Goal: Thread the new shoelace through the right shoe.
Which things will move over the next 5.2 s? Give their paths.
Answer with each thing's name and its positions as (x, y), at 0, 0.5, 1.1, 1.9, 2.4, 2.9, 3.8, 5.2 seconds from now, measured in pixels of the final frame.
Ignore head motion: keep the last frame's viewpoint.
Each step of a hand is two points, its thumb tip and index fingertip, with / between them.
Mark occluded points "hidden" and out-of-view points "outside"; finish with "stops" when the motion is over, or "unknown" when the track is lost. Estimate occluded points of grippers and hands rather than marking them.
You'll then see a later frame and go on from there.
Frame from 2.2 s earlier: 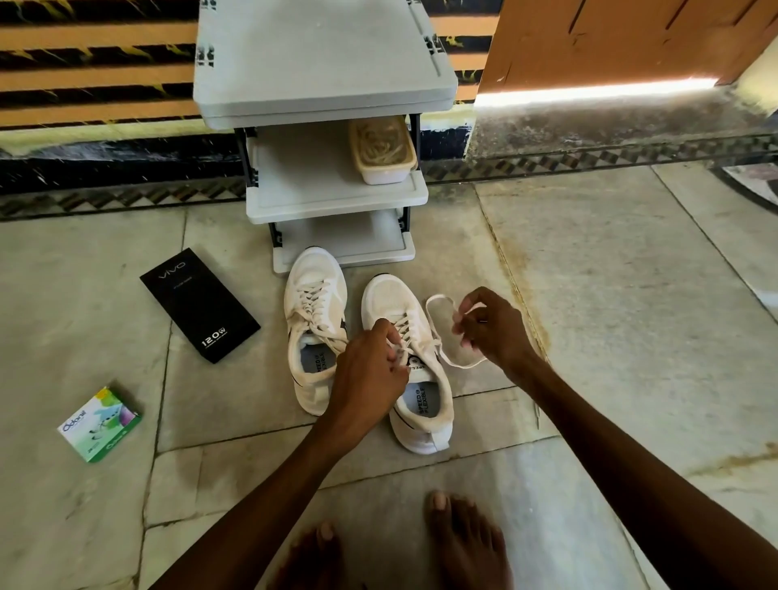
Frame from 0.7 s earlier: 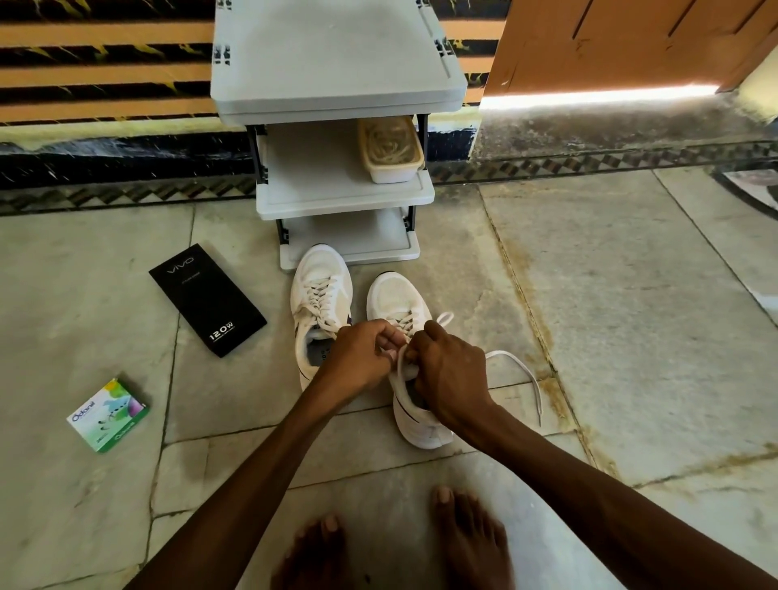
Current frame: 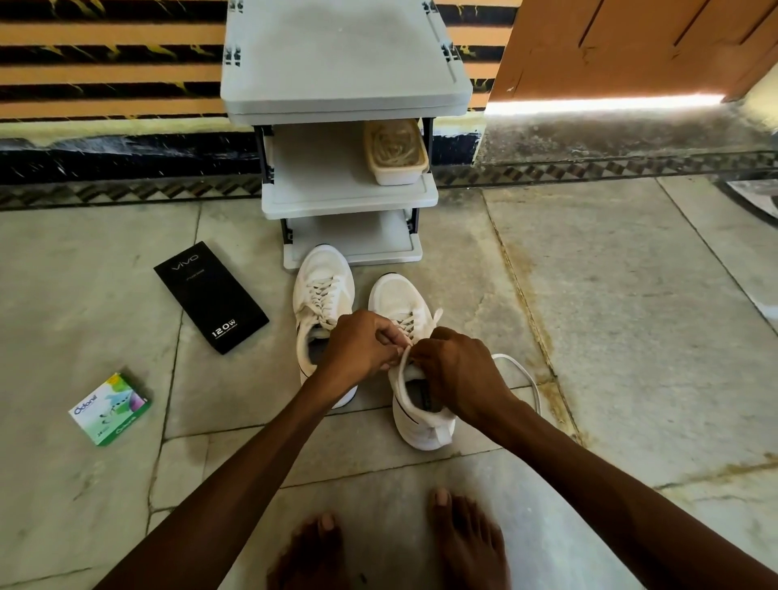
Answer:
white shoelace: (428, 333) (424, 335) (406, 323) (411, 331) (411, 345) (422, 347) (426, 343) (437, 345)
left hand: (403, 350)/(406, 346) (403, 348)/(402, 349) (378, 261)/(383, 260) (415, 259)/(419, 281) (375, 302)/(388, 310) (411, 353)/(412, 337) (431, 350)/(400, 310) (409, 356)/(414, 337)
right hand: (415, 371)/(412, 356) (414, 360)/(423, 349) (410, 363)/(436, 330) (413, 365)/(439, 334) (434, 362)/(432, 348) (433, 366)/(436, 345) (432, 358)/(434, 337) (511, 238)/(530, 216)

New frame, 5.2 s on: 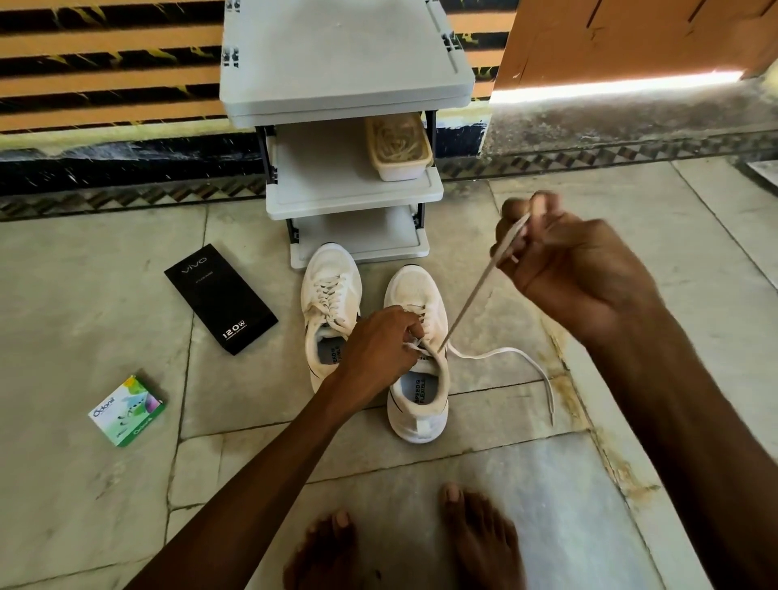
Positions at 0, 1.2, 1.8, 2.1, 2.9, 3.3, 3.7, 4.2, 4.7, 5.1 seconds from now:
white shoelace: (445, 342) (441, 330) (461, 352) (435, 341) (448, 343) (463, 341) (441, 318) (446, 337) (428, 331) (422, 332)
left hand: (418, 353)/(422, 334) (420, 344)/(413, 331) (430, 349)/(433, 337) (426, 349)/(430, 334) (421, 352)/(423, 346) (455, 312)/(456, 314) (413, 264)/(416, 246) (425, 323)/(430, 326) (427, 335)/(425, 282) (403, 353)/(411, 349)
right hand: (518, 232)/(537, 208) (442, 290)/(441, 322) (499, 330)/(499, 329) (436, 351)/(445, 341) (449, 328)/(464, 341) (456, 293)/(456, 317) (466, 353)/(476, 367) (464, 308)/(458, 326) (432, 332)/(430, 333) (429, 373)/(440, 370)

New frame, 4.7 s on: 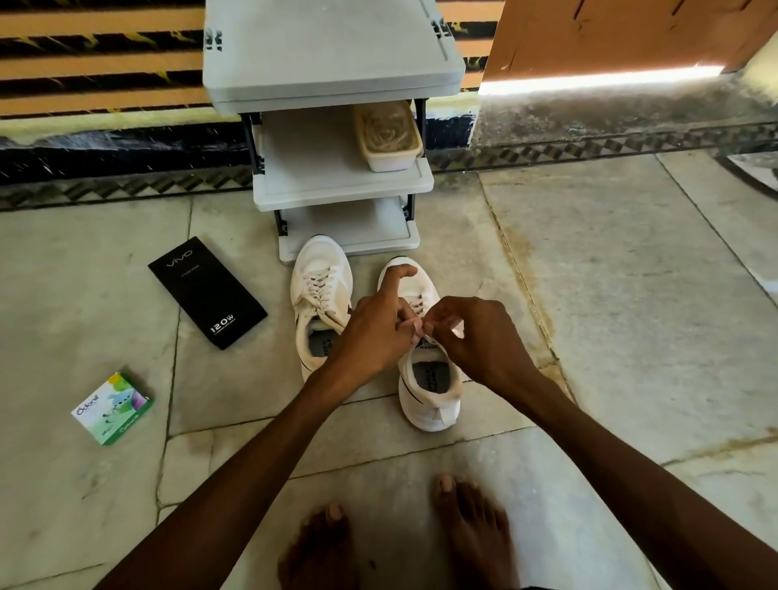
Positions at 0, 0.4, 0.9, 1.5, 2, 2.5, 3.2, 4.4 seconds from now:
left hand: (419, 325)/(418, 272) (396, 344)/(404, 340) (404, 345)/(405, 347) (400, 346)/(402, 352) (405, 340)/(407, 342) (408, 338)/(403, 344) (403, 323)/(403, 323) (393, 259)/(411, 286)
right hand: (425, 323)/(422, 323) (422, 364)/(433, 361) (422, 358)/(422, 356) (425, 348)/(416, 352) (422, 353)/(417, 358) (424, 350)/(427, 344) (420, 366)/(457, 331) (451, 342)/(448, 344)

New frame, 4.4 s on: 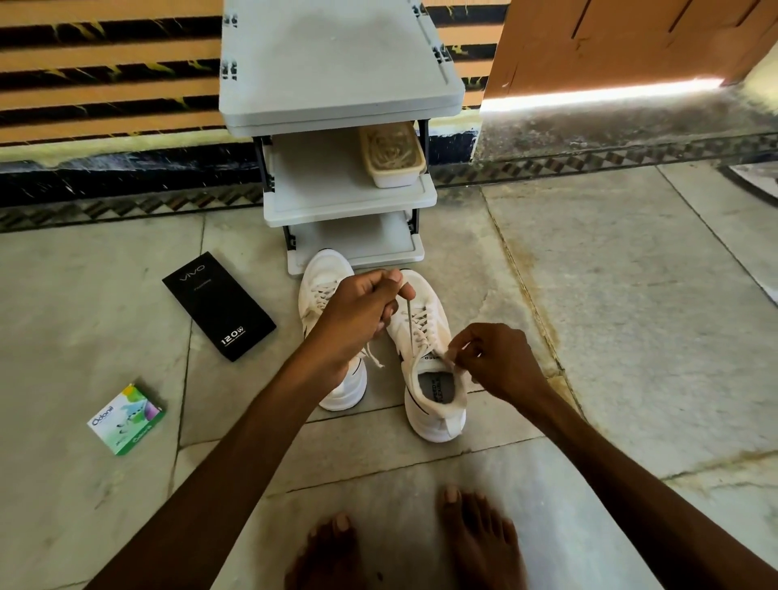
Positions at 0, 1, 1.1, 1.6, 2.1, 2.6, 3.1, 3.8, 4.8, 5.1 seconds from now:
white shoelace: (418, 337) (440, 320) (442, 318) (446, 316) (451, 315) (455, 312) (456, 313) (456, 312) (431, 335) (430, 325)
left hand: (397, 272)/(415, 298) (418, 180)/(443, 191) (415, 180)/(451, 184) (434, 144)/(449, 187) (466, 158)/(485, 178) (480, 154)/(502, 159) (482, 153)/(507, 162) (481, 157)/(509, 165) (427, 340)/(417, 346) (428, 305)/(428, 310)
right hand: (455, 352)/(452, 355) (508, 178)/(489, 199) (516, 172)/(492, 195) (533, 158)/(505, 171) (538, 146)/(506, 176) (521, 148)/(504, 186) (526, 144)/(501, 188) (528, 142)/(510, 184) (440, 344)/(453, 351) (432, 329)/(434, 335)

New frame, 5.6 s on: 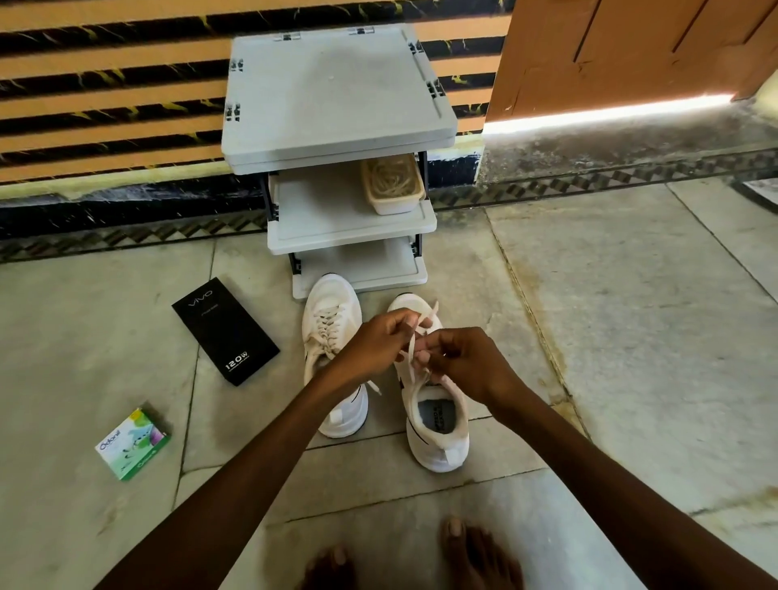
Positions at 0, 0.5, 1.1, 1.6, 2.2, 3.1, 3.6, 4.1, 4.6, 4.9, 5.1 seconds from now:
white shoelace: (415, 344) (424, 354) (409, 343) (420, 350) (423, 347) (414, 348) (425, 356) (426, 360) (424, 376) (428, 369) (430, 372)
left hand: (416, 314)/(433, 324) (419, 311)/(430, 324) (412, 308)/(418, 314) (410, 349)/(412, 350) (434, 352)/(416, 325) (387, 322)/(370, 343) (420, 350)/(421, 365) (420, 366)/(417, 366) (383, 376)/(383, 370) (425, 372)/(420, 365) (421, 379)/(419, 370)
right hand: (423, 356)/(415, 355) (444, 356)/(449, 368) (414, 355)/(407, 368) (432, 342)/(426, 355) (424, 337)/(422, 350) (428, 333)/(427, 349) (428, 344)/(429, 354) (446, 323)/(438, 346) (476, 364)/(478, 379) (434, 379)/(432, 352) (453, 381)/(438, 357)

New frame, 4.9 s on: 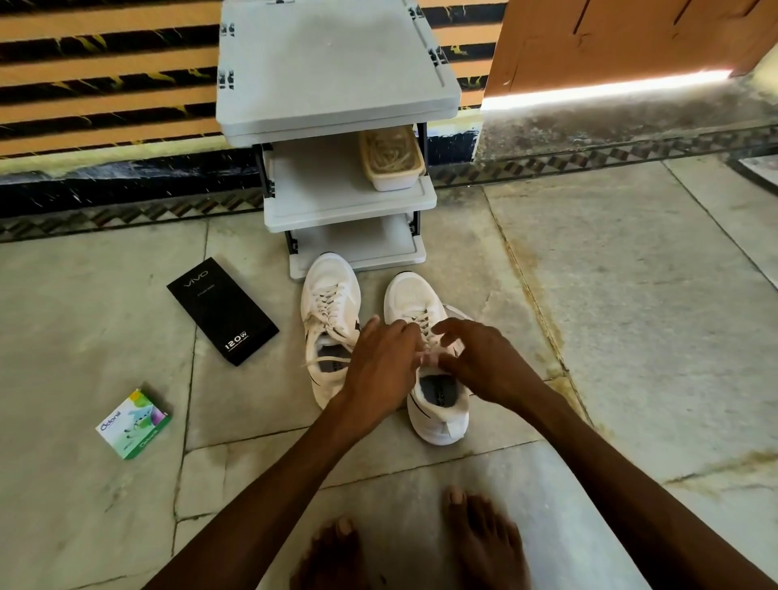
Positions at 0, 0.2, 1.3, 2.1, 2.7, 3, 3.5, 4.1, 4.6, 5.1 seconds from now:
white shoelace: (429, 346) (432, 348) (432, 332) (437, 330) (439, 329) (440, 331) (435, 330) (429, 335) (423, 347) (430, 346)
left hand: (427, 348)/(422, 341) (423, 355)/(420, 346) (414, 309)/(423, 305) (427, 319)/(427, 300) (436, 329)/(448, 301) (441, 338)/(449, 311) (436, 340)/(446, 311) (421, 344)/(429, 316) (425, 326)/(441, 330) (399, 325)/(395, 332)
right hand: (435, 355)/(433, 329) (454, 356)/(439, 333) (455, 314)/(442, 320) (454, 310)/(443, 305) (450, 331)/(430, 321) (445, 334)/(437, 319) (441, 325)/(440, 312) (430, 347)/(438, 307) (438, 339)/(427, 328) (461, 354)/(454, 343)

